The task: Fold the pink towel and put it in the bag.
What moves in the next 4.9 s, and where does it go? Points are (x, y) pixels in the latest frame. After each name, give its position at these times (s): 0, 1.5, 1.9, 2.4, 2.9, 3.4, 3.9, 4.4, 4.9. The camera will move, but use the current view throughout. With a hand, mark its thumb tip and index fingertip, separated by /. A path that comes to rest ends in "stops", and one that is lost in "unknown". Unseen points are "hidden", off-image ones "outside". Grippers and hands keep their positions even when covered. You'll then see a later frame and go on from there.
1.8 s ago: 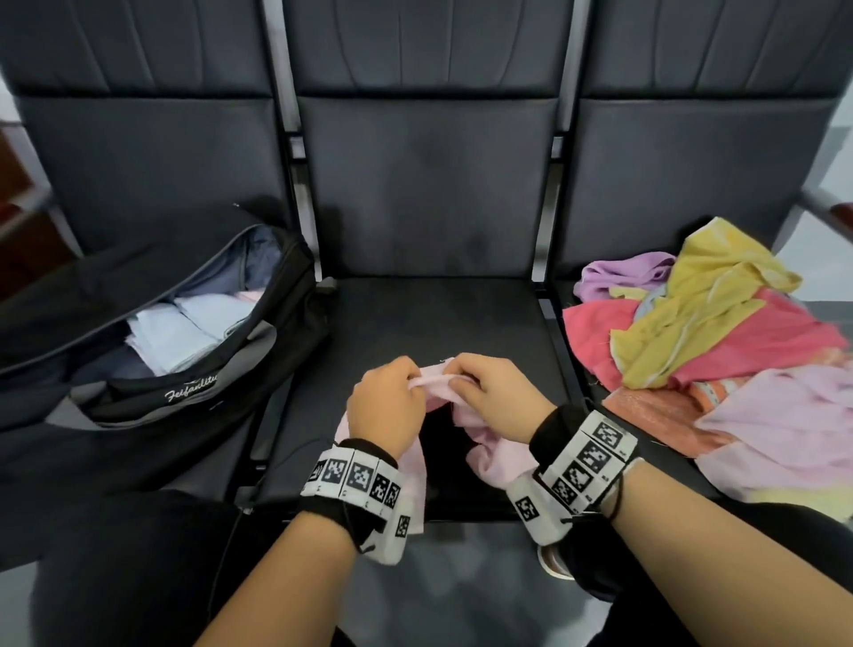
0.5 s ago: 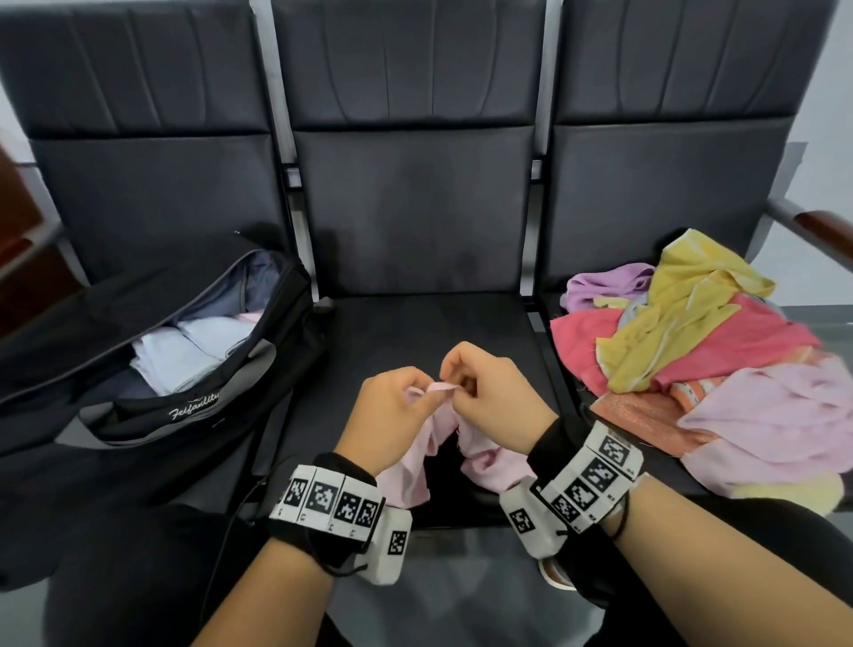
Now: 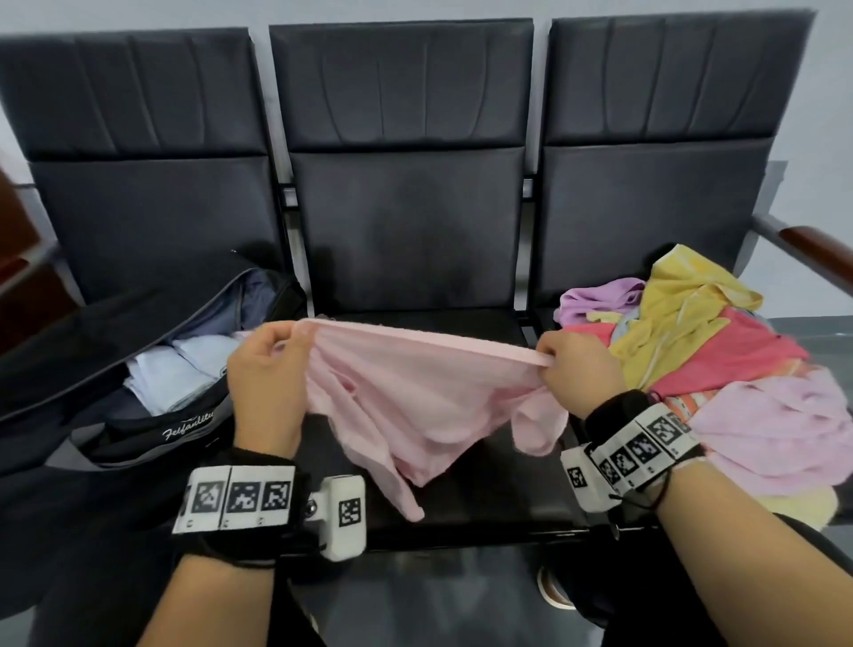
light pink towel: (426, 398) (427, 459) (422, 447) (416, 461) (414, 459) (378, 433) (369, 385) (386, 362) (394, 413)
left hand: (304, 322)/(310, 335) (423, 392)/(437, 391) (399, 392)/(408, 390) (417, 397)/(430, 386) (412, 401)/(424, 395) (306, 336)/(318, 320) (215, 292)/(228, 271) (184, 278)/(198, 257) (188, 275)/(209, 259)
right hand: (550, 364)/(540, 368) (427, 422)/(429, 424) (436, 396)/(439, 402) (417, 403)/(424, 404) (416, 404)/(421, 409) (479, 462)/(495, 454) (521, 338)/(518, 339) (553, 277)/(551, 278) (576, 266)/(570, 266)

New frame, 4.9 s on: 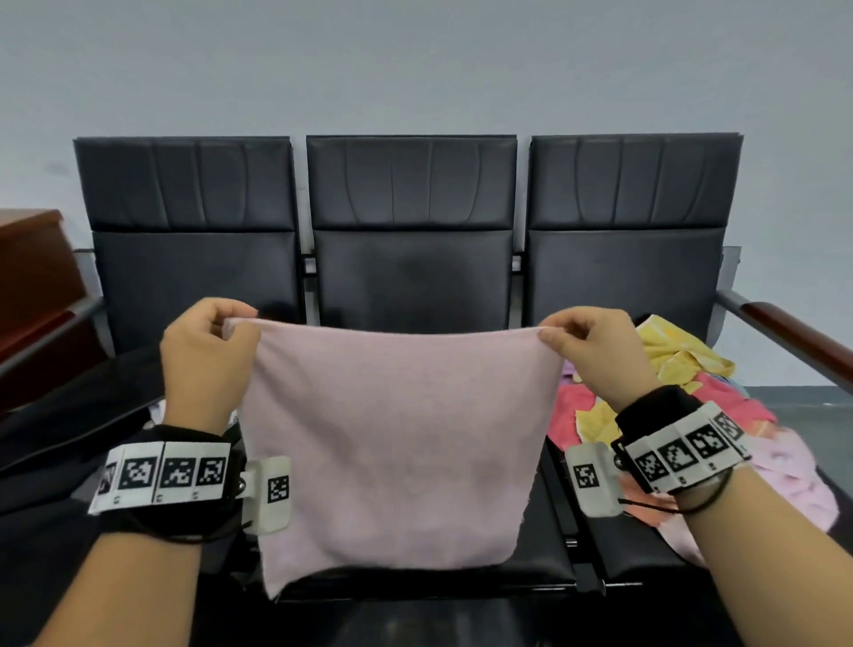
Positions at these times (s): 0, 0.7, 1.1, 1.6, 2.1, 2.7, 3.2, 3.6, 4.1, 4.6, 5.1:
light pink towel: (393, 447) (400, 364) (412, 498) (422, 497) (418, 503) (435, 503) (392, 495) (384, 499) (374, 497) (371, 498) (373, 488)
left hand: (238, 328)/(256, 316) (273, 347)/(284, 338) (285, 475)/(298, 473) (312, 453)/(322, 450) (318, 492)/(323, 483) (330, 509)/(341, 502) (350, 484)/(358, 481) (360, 502)/(356, 480) (324, 512)/(347, 482) (309, 510)/(336, 483) (370, 548)/(375, 514)
right hand: (544, 330)/(539, 330) (544, 349)/(544, 352) (533, 447)/(536, 451) (522, 439)/(524, 440) (509, 481)/(518, 477) (529, 496)/(528, 498) (427, 462)/(416, 443) (404, 496)/(402, 473) (402, 524)/(386, 505) (407, 546)/(391, 538) (415, 522)/(398, 517)

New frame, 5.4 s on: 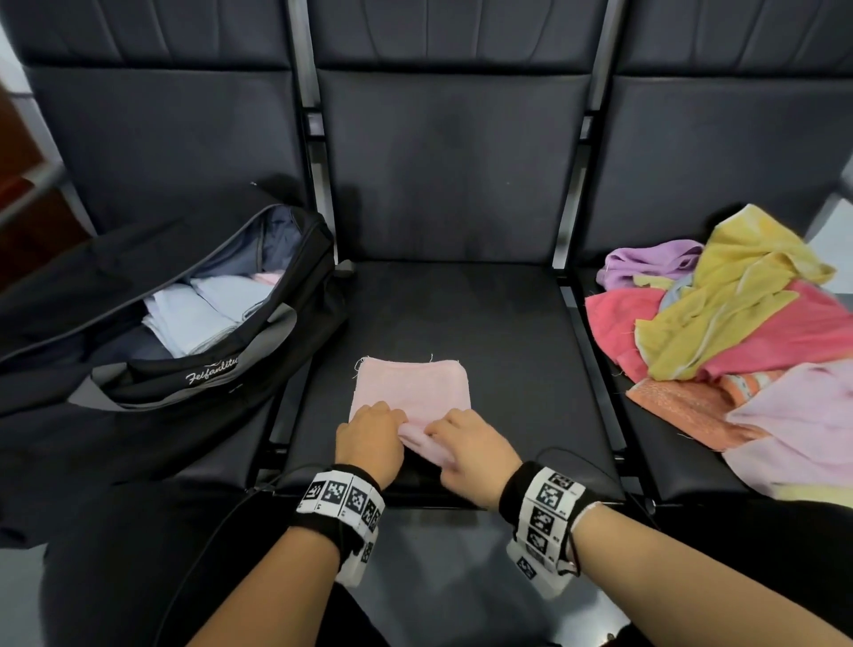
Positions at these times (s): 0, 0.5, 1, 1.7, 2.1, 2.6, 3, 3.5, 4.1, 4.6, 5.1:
light pink towel: (412, 403) (424, 398) (458, 427) (456, 427) (460, 427) (425, 400) (281, 330) (105, 285) (126, 346) (121, 343) (68, 322)
left hand: (390, 430)/(402, 429) (377, 428)/(385, 423) (405, 422)/(403, 420) (402, 413)/(405, 407) (439, 431)/(432, 371) (442, 389)/(443, 362) (296, 319)/(298, 304) (107, 285)/(112, 273) (125, 359)/(125, 364) (123, 353)/(114, 346) (141, 336)/(144, 321)
right hand: (449, 464)/(431, 436) (478, 417)/(466, 412) (501, 412)/(499, 398) (489, 414)/(495, 412) (484, 412)/(486, 399) (448, 355)/(461, 303) (314, 354)/(314, 320) (142, 302)/(142, 276) (138, 351)/(152, 328) (184, 371)/(156, 356) (202, 356)/(181, 341)

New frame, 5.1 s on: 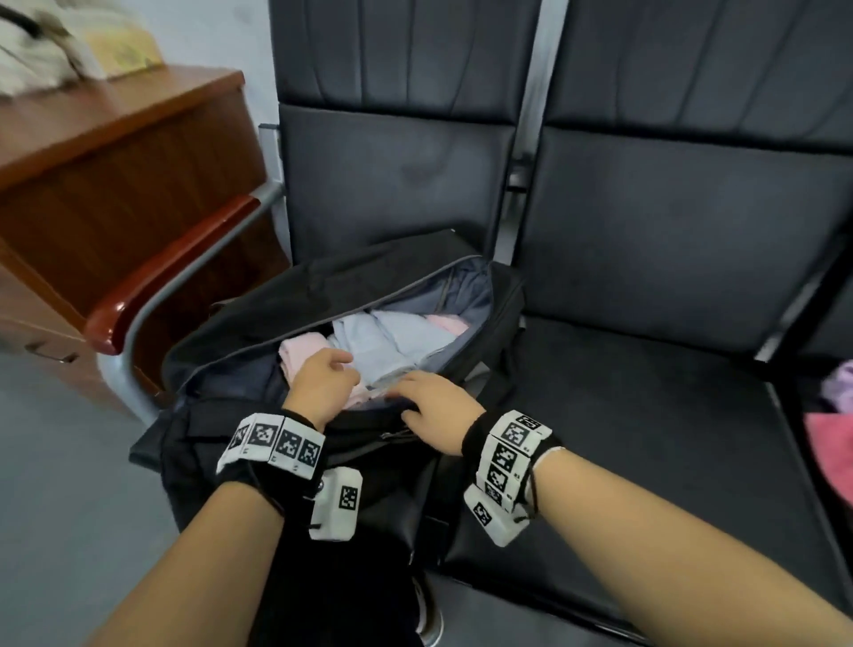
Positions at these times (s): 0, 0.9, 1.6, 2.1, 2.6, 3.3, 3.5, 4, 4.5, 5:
coral pink towel: outside outside outside outside (771, 448) (722, 470) (713, 459) (804, 446) (717, 451) (658, 467)
left hand: (352, 376)/(352, 359) outside outside outside (746, 409)/(785, 412) (701, 385)/(733, 383) (741, 370)/(768, 366) (848, 374)/outside (646, 361)/(675, 359) (673, 446)/(692, 439)
right hand: (407, 412)/(386, 389) outside outside outside outside outside outside outside outside (687, 580)/(700, 509)

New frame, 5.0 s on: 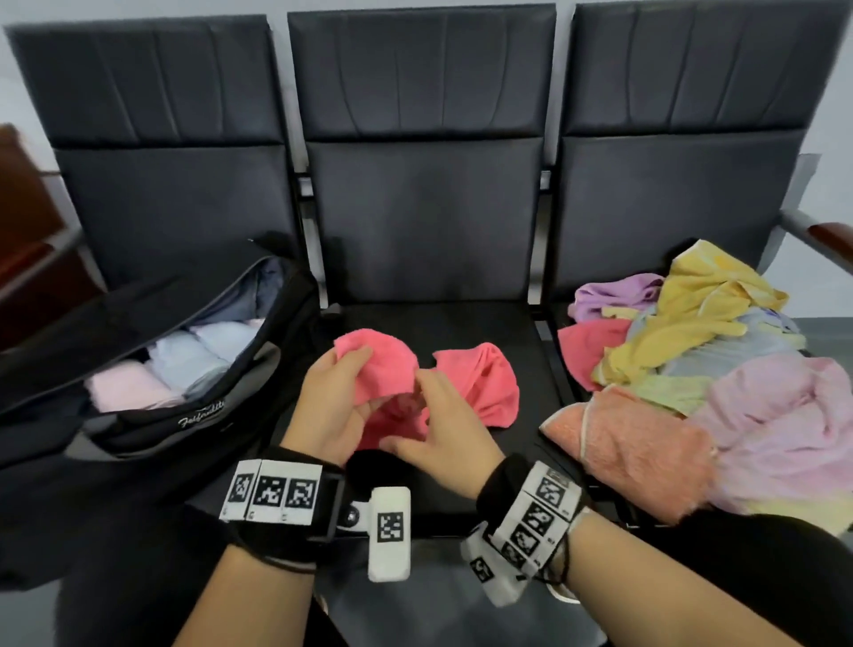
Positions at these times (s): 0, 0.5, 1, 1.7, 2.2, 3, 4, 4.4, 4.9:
coral pink towel: (420, 387) (402, 394) (401, 400) (405, 408) (401, 410) (403, 404) (445, 414) (444, 435) (442, 440)
left hand: (364, 350)/(375, 341) (350, 346)/(363, 354) (395, 399)/(386, 357) (305, 361)/(329, 354) (300, 375)/(306, 377) (363, 341)/(375, 337) (412, 338)/(425, 311) (433, 354)/(440, 345) (437, 376)/(454, 354)
right hand: (382, 444)/(397, 393) (453, 387)/(439, 378) (423, 358)/(416, 365) (427, 441)/(450, 449) (490, 341)/(492, 356) (479, 411)/(481, 412) (482, 369)/(452, 354) (436, 367)/(443, 371) (435, 364)/(446, 367)

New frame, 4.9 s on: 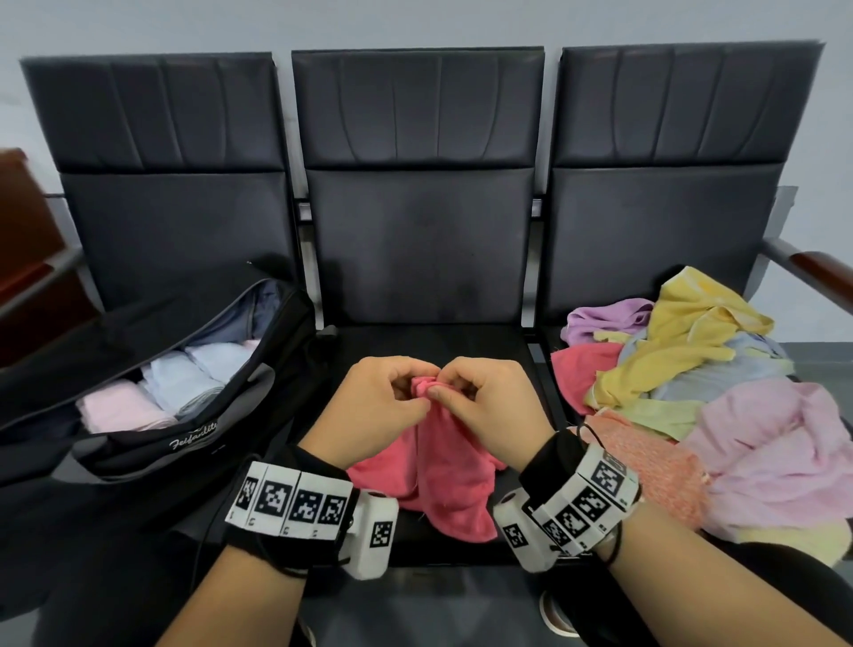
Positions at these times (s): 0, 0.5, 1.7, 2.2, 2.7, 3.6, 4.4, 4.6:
coral pink towel: (433, 464) (421, 455) (388, 396) (410, 400) (419, 383) (402, 346) (428, 472) (427, 461)
left hand: (428, 400)/(446, 378) (393, 377)/(413, 366) (232, 320)/(247, 315) (253, 345)/(271, 339) (232, 298)/(238, 283) (255, 338)/(261, 330) (310, 432)/(318, 424) (315, 411)/(322, 402)
right hand: (427, 388)/(437, 391) (449, 445)/(462, 446) (532, 333)/(520, 333) (557, 303)/(559, 303) (605, 269)/(599, 246) (559, 333)/(557, 332) (538, 418)/(534, 419) (528, 399)/(525, 398)

